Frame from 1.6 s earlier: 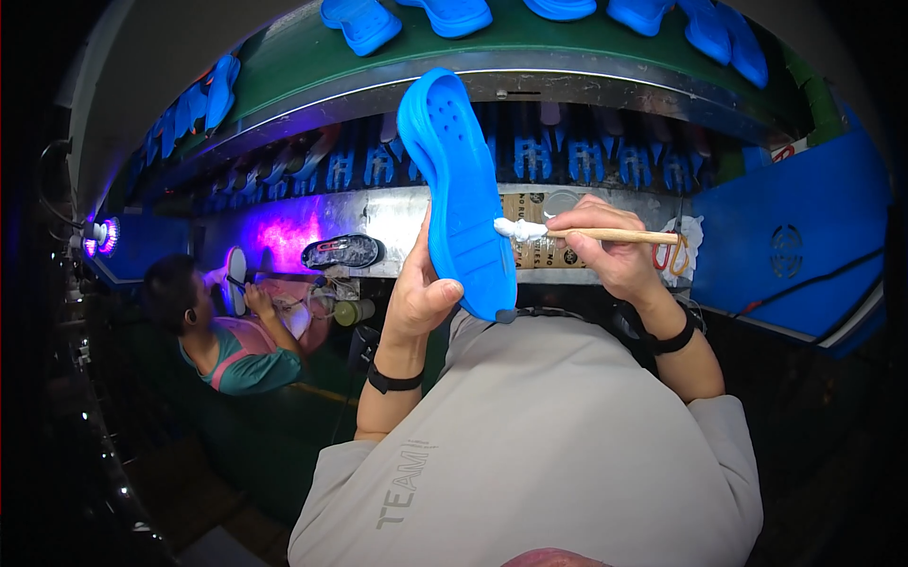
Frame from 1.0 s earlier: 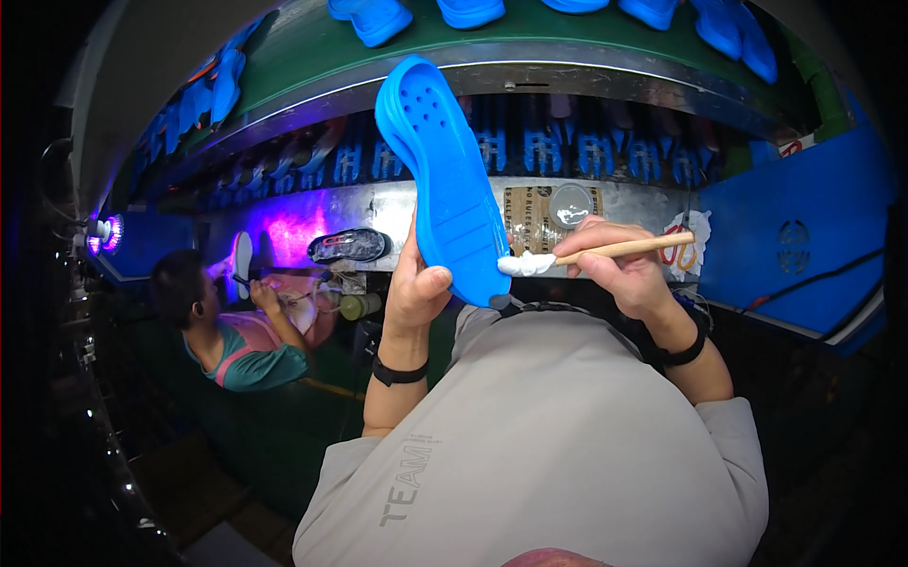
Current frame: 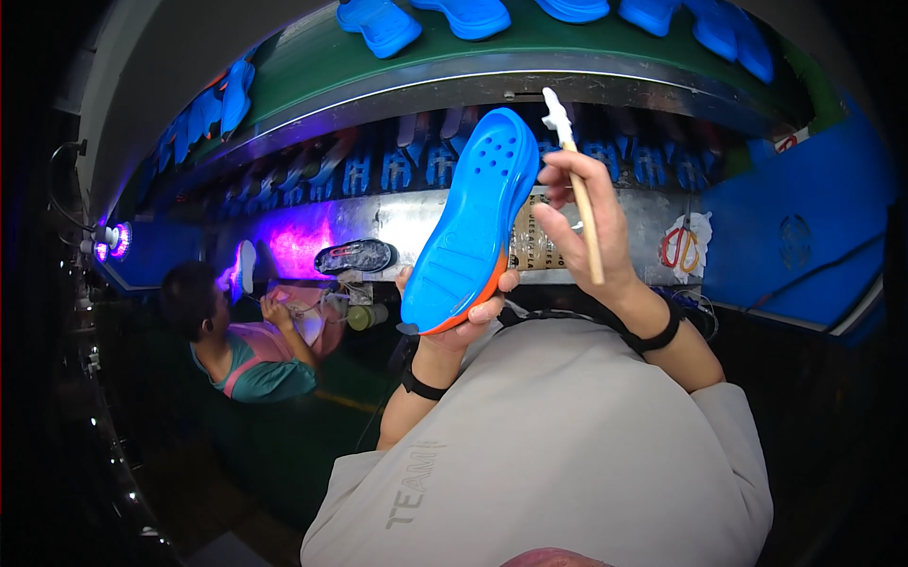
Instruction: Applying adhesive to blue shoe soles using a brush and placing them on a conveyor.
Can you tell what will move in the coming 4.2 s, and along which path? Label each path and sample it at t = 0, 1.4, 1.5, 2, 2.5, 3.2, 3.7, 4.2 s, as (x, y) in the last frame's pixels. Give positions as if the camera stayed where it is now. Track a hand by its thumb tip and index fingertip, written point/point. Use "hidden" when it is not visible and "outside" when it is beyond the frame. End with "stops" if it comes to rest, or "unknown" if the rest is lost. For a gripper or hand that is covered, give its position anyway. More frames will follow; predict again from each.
wooden-handled adhesive brush: (577, 184) (576, 216) (576, 215) (485, 281) (481, 359) (628, 262) (635, 246) (623, 251)
blue and orange shoe sole: (471, 223) (479, 239) (479, 241) (496, 251) (483, 238) (459, 237) hidden hidden
left hand: (400, 266)/(485, 227) (417, 278)/(493, 257) (418, 281)/(495, 260) (424, 284)/(483, 255) (423, 276)/(485, 265) (390, 283)/(481, 242) (266, 45)/(297, 23) (241, 116)/(244, 131)
right hand: (534, 213)/(548, 162) (551, 237)/(555, 190) (550, 236)/(554, 190) (487, 306)/(460, 274) (491, 390)/(464, 382) (614, 286)/(608, 265) (622, 250)/(620, 230) (616, 241)/(612, 222)

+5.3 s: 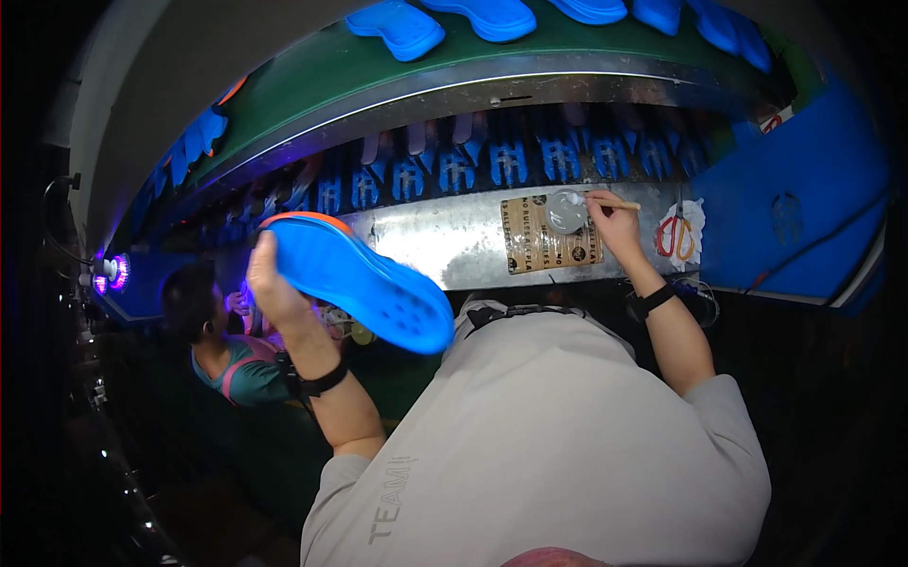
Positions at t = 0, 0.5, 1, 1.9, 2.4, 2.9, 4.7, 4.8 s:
wooden-handled adhesive brush: (607, 203) (586, 192) (549, 199) (554, 243) (553, 255) (570, 247) (593, 210) (601, 202)
blue and orange shoe sole: (357, 281) (431, 263) (451, 250) (440, 239) (393, 246) (376, 227) hidden hidden
left hand: (267, 237)/(282, 231) (413, 283)/(436, 240) (436, 272)/(455, 228) (424, 258)/(444, 219) (377, 255)/(428, 228) (360, 239)/(405, 202) (290, 147)/(296, 149) (280, 165)/(303, 159)
right hand: (588, 202)/(588, 201) (571, 192)/(562, 184) (529, 208)/(517, 197) (533, 256)/(520, 251) (544, 274)/(517, 261) (561, 262)/(539, 249) (586, 211)/(586, 213) (591, 200)/(589, 203)

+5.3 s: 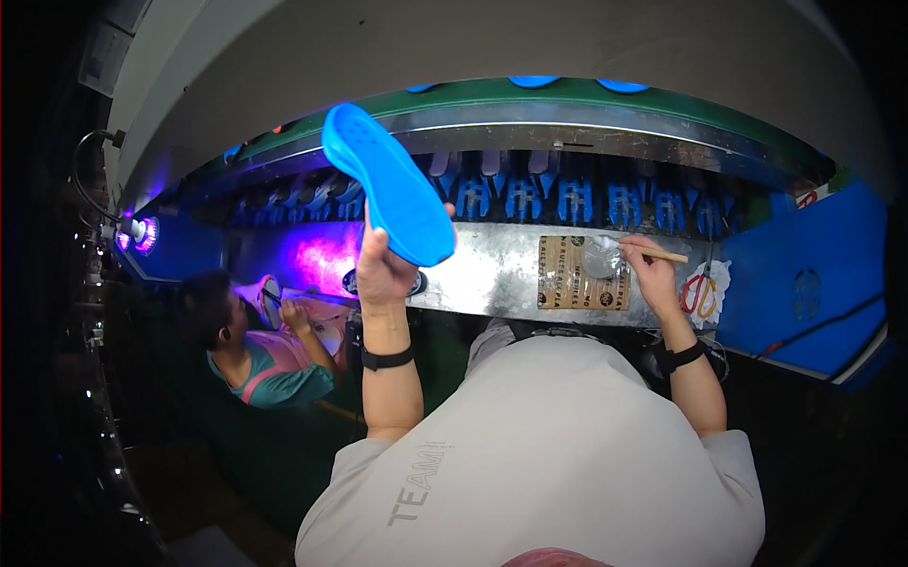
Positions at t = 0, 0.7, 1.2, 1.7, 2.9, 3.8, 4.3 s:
wooden-handled adhesive brush: (641, 249) (594, 238) (591, 287) (586, 286) (612, 280) (637, 275) (633, 271)
blue and orange shoe sole: (389, 184) (490, 258) (467, 245) (467, 241) (426, 242) hidden hidden
left hand: (373, 230)/(398, 180) (481, 329)/(488, 240) (458, 315)/(464, 231) (472, 325)/(464, 233) (379, 276)/(444, 249) (347, 63)/(353, 49) (280, 133)/(298, 137)
right hand: (627, 249)/(624, 245) (577, 241)/(562, 224) (572, 297)/(558, 290) (563, 292)/(553, 283) (615, 283)/(591, 273) (629, 273)/(617, 263) (622, 271)/(611, 264)

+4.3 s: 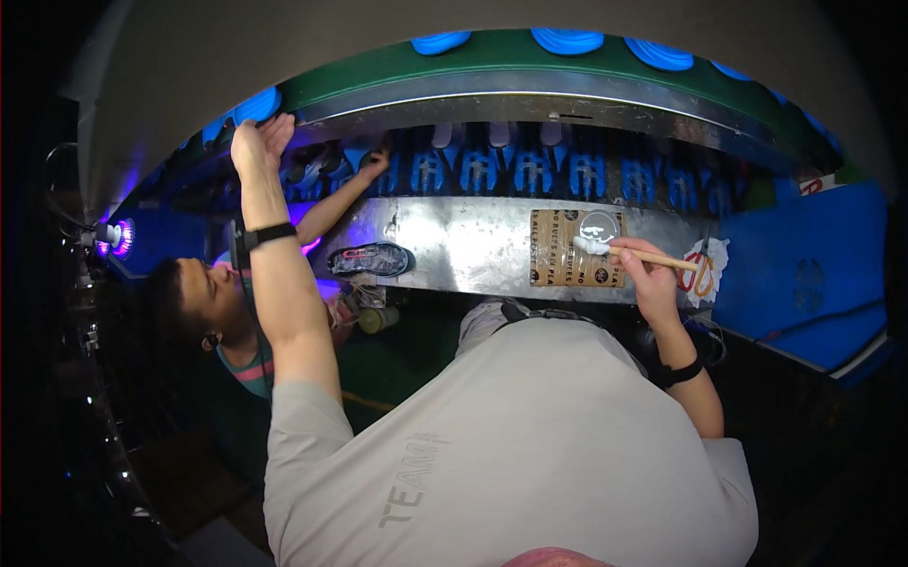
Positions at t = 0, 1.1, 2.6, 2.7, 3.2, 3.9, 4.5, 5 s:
wooden-handled adhesive brush: (636, 254) (639, 228) (607, 283) (607, 292) (615, 308) (622, 284) (637, 239) (615, 230)
blue and orange shoe sole: (255, 106) (503, 296) (490, 283) (488, 282) (416, 265) (355, 74) hidden hidden
left hand: (253, 115)/(273, 118) (477, 324)/(508, 272) (472, 313)/(492, 248) (470, 314)/(490, 249) (393, 276)/(449, 248) (303, 46)/(322, 32) (308, 77)/(303, 64) (299, 137)/(295, 136)
right hand: (624, 253)/(613, 246) (623, 229)/(619, 224) (584, 291)/(573, 282) (586, 304)/(573, 295) (618, 322)/(589, 309) (620, 295)/(595, 281) (619, 240)/(615, 233) (608, 233)/(609, 233)

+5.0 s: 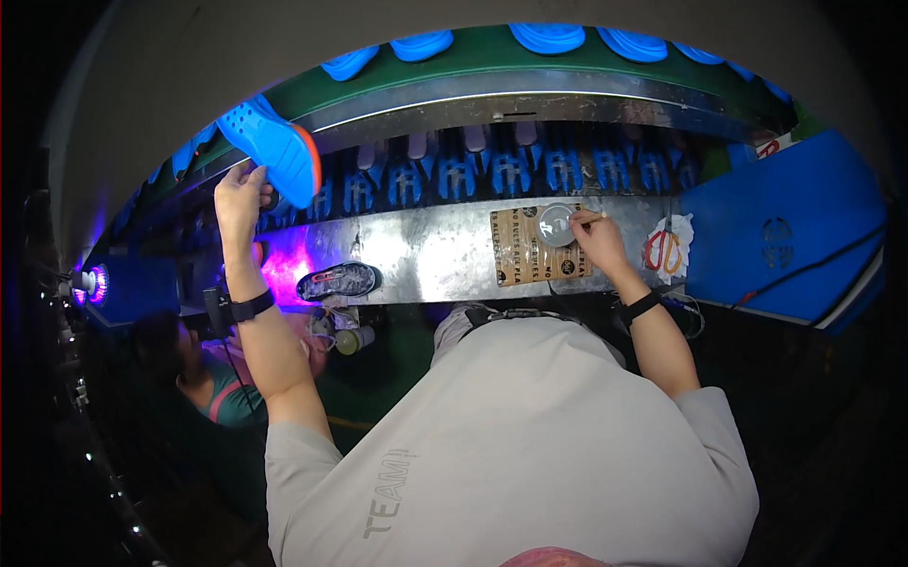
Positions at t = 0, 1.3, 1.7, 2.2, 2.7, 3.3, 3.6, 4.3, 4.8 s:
wooden-handled adhesive brush: (579, 221) (599, 226) (615, 221) (594, 228) (546, 232) (542, 279) (545, 290) (540, 298) (539, 297)
blue and orange shoe sole: (272, 149) (456, 297) (389, 336) (413, 274) (437, 258) (405, 245) (400, 243) stops
left hand: (260, 165)/(257, 164) (448, 300)/(465, 293) (383, 387)/(444, 331) (401, 357)/(443, 284) (423, 333)/(457, 271) (396, 318)/(436, 251) (402, 324)/(432, 256) (410, 321)/(424, 257) (407, 317)/(424, 251)
right hand: (572, 224)/(574, 225) (582, 226)/(578, 221) (599, 222)/(591, 216) (587, 228)/(571, 216) (527, 243)/(514, 226) (521, 290)/(507, 282) (523, 305)/(509, 298) (515, 309)/(503, 303) (514, 308)/(502, 300)

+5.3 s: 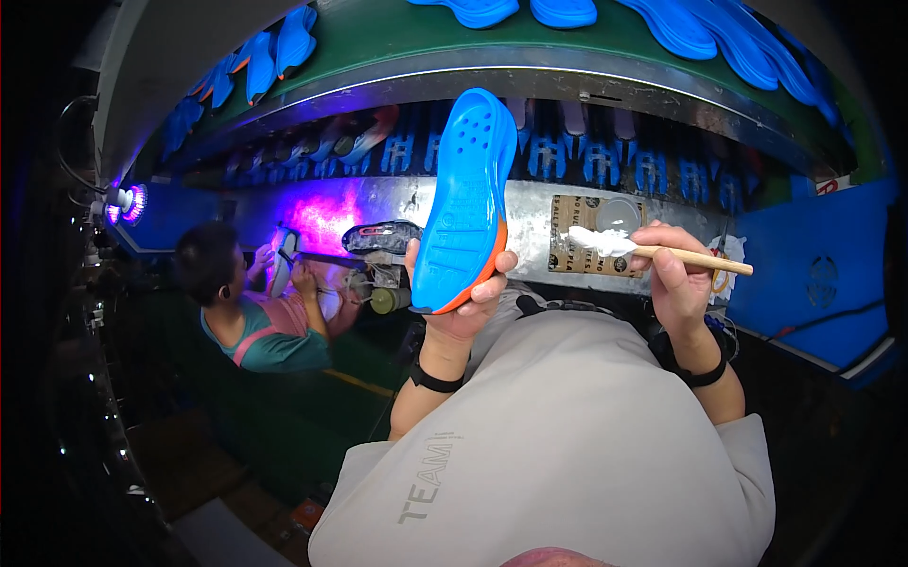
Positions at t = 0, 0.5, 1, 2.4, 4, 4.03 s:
wooden-handled adhesive brush: (660, 252) (653, 246) (647, 238) (648, 229) (664, 219) (665, 218)
blue and orange shoe sole: (465, 203) (446, 200) (438, 198) hidden hidden hidden
blue and orange shoe sole: hidden hidden hidden (296, 76) (513, 236) (512, 235)
left hand: (404, 236)/(480, 204) (398, 249)/(469, 220) (383, 250)/(457, 237) (289, 119)/(305, 118) (497, 256)/(508, 202) (497, 257)/(507, 203)
right hand: (659, 256)/(637, 237) (648, 249)/(628, 235) (641, 239)/(621, 226) (639, 229)/(631, 220) (654, 217)/(651, 213) (654, 217)/(651, 212)

